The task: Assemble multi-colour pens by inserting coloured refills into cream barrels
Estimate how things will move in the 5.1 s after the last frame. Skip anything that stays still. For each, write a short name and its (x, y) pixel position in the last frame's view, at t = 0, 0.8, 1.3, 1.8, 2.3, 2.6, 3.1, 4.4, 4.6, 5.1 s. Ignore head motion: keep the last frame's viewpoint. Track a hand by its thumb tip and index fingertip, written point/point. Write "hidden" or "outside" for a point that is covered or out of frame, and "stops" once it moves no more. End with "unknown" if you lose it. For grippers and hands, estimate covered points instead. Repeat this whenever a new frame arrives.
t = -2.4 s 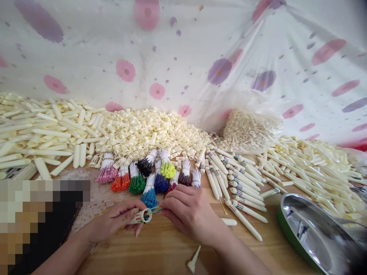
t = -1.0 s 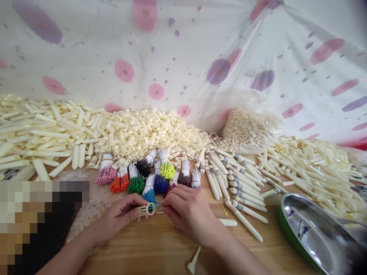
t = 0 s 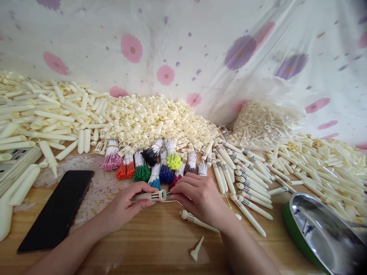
cream slotted pen barrel: (150, 196) (148, 197) (141, 183) (145, 185) (158, 194) (191, 203) (202, 191) (201, 187) (200, 182) (158, 165)
light blue tweezers: (169, 195) (167, 194) (169, 199) (170, 203) stops
bundle of purple refills: (202, 170) (202, 170) (202, 170) (202, 170) (202, 170) (202, 170) (202, 170) (229, 172) (228, 161) (228, 161)
single purple-tipped refill: hidden hidden hidden hidden hidden hidden hidden hidden (208, 182) (185, 169)
left hand: (150, 200)/(156, 193) (149, 199)/(151, 195) (145, 186)/(140, 181) (150, 189)/(146, 185) (163, 198)/(159, 195) (205, 192)/(196, 191) (209, 174)/(205, 178) (207, 169)/(202, 173) (206, 165)/(201, 171) (174, 167)/(170, 166)
right hand: (174, 193)/(172, 196) (166, 198)/(162, 195) (164, 207)/(164, 203) (210, 189)/(204, 183) (212, 186)/(206, 180) (211, 179)/(205, 176) (213, 180)/(209, 179) (220, 179)/(220, 185) (211, 185)/(209, 190) (199, 160)/(208, 161)

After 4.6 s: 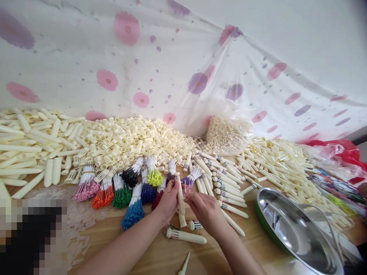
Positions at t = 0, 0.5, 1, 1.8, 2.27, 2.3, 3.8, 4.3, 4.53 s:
cream slotted pen barrel: (180, 196) (138, 186) (123, 187) (142, 203) (143, 203) (143, 203) (143, 203) (141, 202) (140, 201)
single purple-tipped refill: (187, 195) (163, 186) (146, 184) (170, 179) (163, 186) (163, 186) (159, 189) (151, 190) hidden
left hand: (183, 179)/(181, 185) (153, 186)/(150, 185) (138, 188)/(136, 192) (148, 204)/(144, 205) (149, 206)/(145, 207) (149, 206)/(145, 207) (149, 207)/(144, 210) (148, 205)/(145, 206) (146, 204)/(145, 203)
right hand: (189, 197)/(189, 202) (174, 175)/(183, 174) (168, 168)/(164, 168) (188, 167)/(192, 167) (176, 176)/(179, 175) (175, 176)/(179, 175) (169, 181)/(171, 181) (157, 186)/(160, 186) (153, 190)/(154, 188)

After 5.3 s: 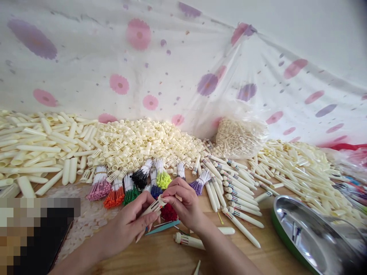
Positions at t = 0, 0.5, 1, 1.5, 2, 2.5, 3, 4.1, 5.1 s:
cream slotted pen barrel: (150, 213) (151, 205) (151, 209) (148, 208) (146, 205) (147, 205) (147, 205) (145, 210) (93, 177)
left hand: (159, 208)/(156, 216) (151, 206)/(153, 202) (155, 210)/(155, 208) (154, 211)/(150, 211) (154, 206)/(150, 207) (156, 206)/(151, 207) (150, 208)/(149, 206) (151, 210)/(145, 209) (105, 178)/(96, 175)
right hand: (163, 197)/(159, 200) (166, 201)/(161, 200) (165, 207)/(161, 210) (161, 214)/(162, 209) (154, 202)/(161, 202) (157, 209)/(162, 204) (167, 208)/(161, 204) (164, 223)/(151, 216) (156, 203)/(147, 198)

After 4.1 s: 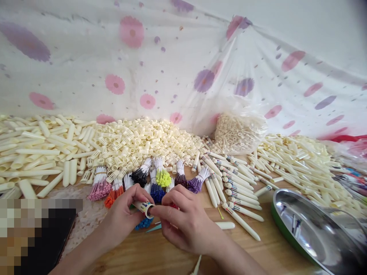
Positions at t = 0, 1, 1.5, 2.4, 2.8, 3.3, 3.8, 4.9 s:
cream slotted pen barrel: (144, 208) (92, 177) (96, 187) (104, 203) (106, 208) (104, 226) (59, 221) (96, 228)
cream pen plunger cap: (197, 267) (197, 267) (197, 267) (197, 267) (182, 257) (123, 217) (91, 201) (122, 218)
left hand: (150, 208)/(144, 207) (103, 179)/(94, 176) unknown
right hand: (162, 219)/(149, 214) (155, 200)/(145, 196) (174, 222)/(174, 226) (197, 242)/(187, 233) (183, 261)/(176, 264) (128, 219)/(129, 214) (102, 223)/(105, 221) (125, 210)/(126, 212)

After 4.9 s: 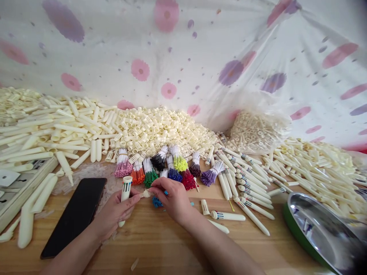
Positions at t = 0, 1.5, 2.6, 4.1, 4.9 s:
cream slotted pen barrel: (125, 199) (127, 202) (131, 204) (131, 200) (130, 199)
left hand: (141, 194)/(140, 198) (143, 194)/(141, 200) (148, 196)/(145, 202) (149, 193)/(144, 200) (146, 192)/(143, 198)

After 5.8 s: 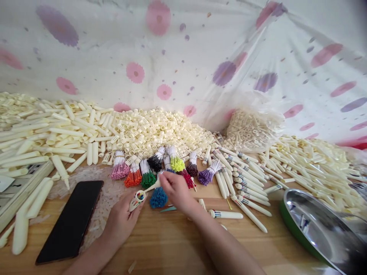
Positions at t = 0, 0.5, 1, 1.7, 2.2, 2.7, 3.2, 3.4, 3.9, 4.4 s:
cream slotted pen barrel: (136, 201) (141, 207) (140, 203) (142, 199) (142, 199) (142, 200) (142, 202) (142, 198) (156, 192) (151, 193)
cream pen plunger cap: (154, 186) (155, 202) (150, 198) (150, 194) (152, 193) (150, 194) (150, 196) (149, 192) (169, 178) (168, 176)
left hand: (141, 199)/(143, 199) (135, 207)/(147, 200) (133, 205)/(145, 198) (134, 202)/(143, 199) (132, 201)/(144, 193) (133, 201)/(144, 194) (136, 204)/(146, 199) (136, 201)/(144, 196) (152, 197)/(153, 210) (149, 193)/(148, 205)
right hand: (158, 177)/(168, 189) (159, 192)/(169, 205) (152, 190)/(157, 201) (151, 188)/(157, 195) (155, 184)/(165, 194) (153, 188)/(159, 196) (151, 191)/(157, 199) (150, 183)/(155, 196) (168, 170)/(173, 180) (169, 169)/(173, 179)

